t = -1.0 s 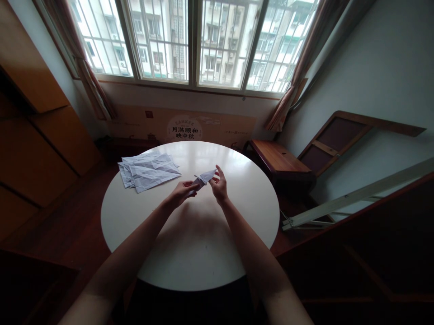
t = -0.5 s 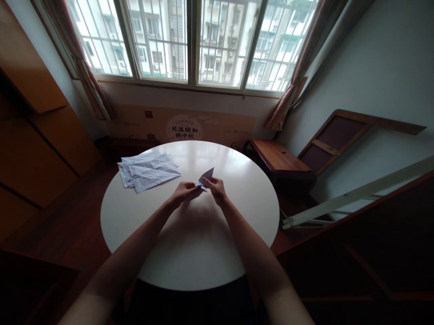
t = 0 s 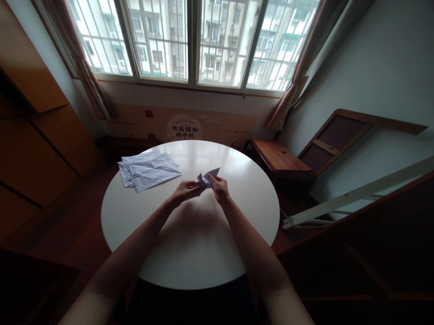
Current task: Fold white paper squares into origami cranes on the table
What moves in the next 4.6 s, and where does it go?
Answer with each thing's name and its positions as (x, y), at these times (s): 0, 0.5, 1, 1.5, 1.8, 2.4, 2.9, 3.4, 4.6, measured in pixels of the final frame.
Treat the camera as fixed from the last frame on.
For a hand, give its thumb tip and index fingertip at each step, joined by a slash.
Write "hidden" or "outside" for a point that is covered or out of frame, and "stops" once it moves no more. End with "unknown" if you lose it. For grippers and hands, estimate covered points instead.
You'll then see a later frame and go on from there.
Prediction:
white origami crane: (205, 181) (206, 181) (206, 181) (207, 178) (222, 170) (244, 167) stops
creased white paper square: (154, 172) (154, 172) (154, 172) (154, 172) (154, 172) (154, 172) (154, 170) (155, 169) (202, 195)
left hand: (203, 187)/(202, 188) (202, 186)/(203, 186) (202, 187)/(203, 187) (198, 180)/(198, 181) (190, 176)/(190, 177) (193, 180)/(194, 181) (171, 181)/(172, 172) (167, 175)/(169, 174) (199, 193)/(197, 184)
right hand: (208, 174)/(207, 176) (209, 174)/(208, 176) (210, 174)/(209, 175) (213, 173)/(213, 176) (229, 173)/(229, 173) (249, 171)/(252, 168) (255, 169)/(261, 163) (234, 175)/(234, 169) (205, 188)/(210, 180)

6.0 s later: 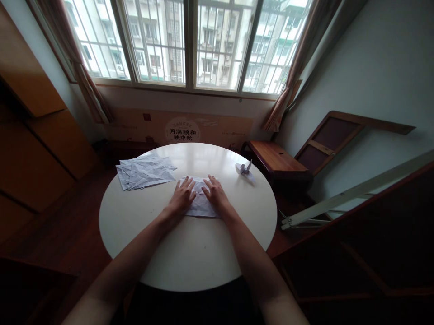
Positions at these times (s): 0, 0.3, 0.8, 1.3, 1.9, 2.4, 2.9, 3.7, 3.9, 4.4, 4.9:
creased white paper square: (200, 197) (202, 198) (202, 198) (202, 199) (204, 191) (191, 176) (203, 192) (202, 193) (200, 187) stops
left hand: (195, 192)/(196, 183) (199, 198)/(200, 189) (199, 198)/(200, 189) (191, 189)/(192, 184) (188, 185)/(188, 178) (163, 176)/(164, 165) (195, 194)/(199, 185) (202, 207)/(204, 201) (198, 198)/(200, 201) (192, 201)/(195, 192) (179, 189)/(186, 186)
right hand: (202, 188)/(203, 180) (203, 191)/(207, 183) (205, 191)/(208, 184) (216, 186)/(222, 184) (217, 180)/(217, 179) (218, 187)/(209, 186) (216, 182)/(212, 178) (216, 183)/(215, 181) (221, 185)/(216, 183) (222, 188)/(217, 187) (228, 184)/(222, 182)

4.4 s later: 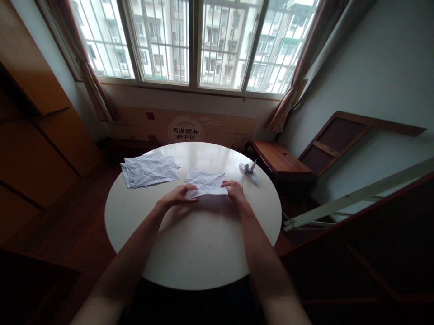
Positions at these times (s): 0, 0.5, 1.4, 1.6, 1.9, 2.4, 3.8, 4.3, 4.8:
left hand: (196, 201)/(199, 192) (183, 188)/(189, 185) (186, 184)/(186, 180) (186, 185)/(188, 181) (185, 183)/(190, 178) (190, 188)/(193, 184) (185, 180)/(183, 186) (195, 190)/(200, 182) (201, 198)/(204, 193)
right hand: (226, 188)/(220, 187) (231, 183)/(225, 181) (222, 185)/(225, 183) (222, 185)/(224, 184) (223, 185)/(224, 183) (223, 186)/(224, 182) (219, 180)/(219, 181) (218, 185)/(222, 177) (202, 193)/(202, 185)

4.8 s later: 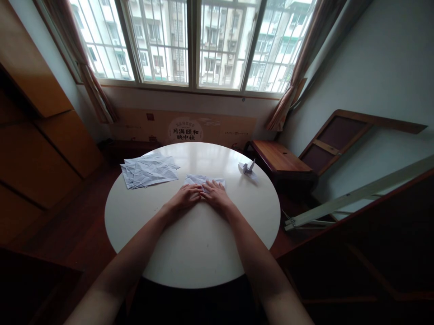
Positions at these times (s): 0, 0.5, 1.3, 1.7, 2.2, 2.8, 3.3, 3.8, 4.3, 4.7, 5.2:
creased white paper square: (204, 183) (204, 187) (204, 187) (206, 189) (207, 189) (208, 190) (207, 190) (201, 192) stops
left hand: (201, 198)/(204, 193) (198, 192)/(201, 189) (197, 193)/(199, 187) (200, 197)/(205, 192) (201, 197)/(205, 193) (202, 197)/(205, 194) (202, 197)/(205, 194) (197, 192)/(202, 185) (198, 194)/(198, 186) stops
right hand: (201, 193)/(202, 185) (209, 191)/(212, 183) (209, 191)/(212, 183) (206, 179)/(202, 177) (223, 173)/(220, 173) (211, 180)/(211, 177) (208, 190)/(208, 183) (202, 195)/(203, 185) stops

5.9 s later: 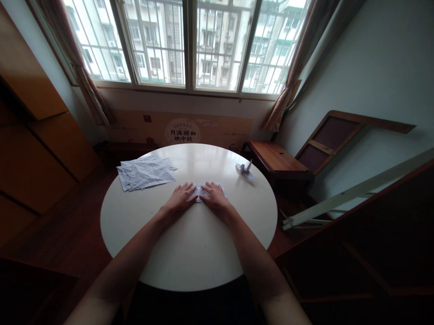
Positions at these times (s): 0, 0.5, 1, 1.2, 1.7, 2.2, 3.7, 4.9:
left hand: (196, 197)/(197, 188) (191, 193)/(196, 189) (200, 202)/(203, 195) (200, 201)/(202, 195) (200, 201)/(202, 195) (198, 198)/(199, 193) stops
right hand: (200, 196)/(201, 187) (208, 188)/(207, 185) (206, 191)/(206, 188) (205, 192)/(206, 188) (206, 192)/(206, 187) (201, 200)/(200, 192) (211, 187)/(210, 182) (212, 190)/(210, 190)

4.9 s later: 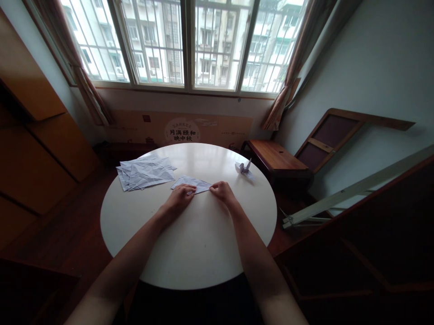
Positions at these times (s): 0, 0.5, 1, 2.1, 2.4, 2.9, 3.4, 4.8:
creased white paper square: (195, 185) (195, 185) (194, 185) (194, 184) (194, 185) (195, 186) (196, 186) (188, 172)
left hand: (195, 194)/(198, 192) (195, 194)/(198, 192) (195, 194)/(198, 193) (195, 194)/(198, 193) (194, 194)/(198, 193) (194, 194)/(198, 193) (195, 196)/(197, 192) (182, 175)/(174, 166)
right hand: (212, 189)/(209, 190) (214, 183)/(212, 181) (202, 192)/(202, 195) (204, 187)/(205, 193) (211, 184)/(211, 190) (217, 182)/(216, 188) (219, 181)/(217, 183) (212, 178)/(217, 168)

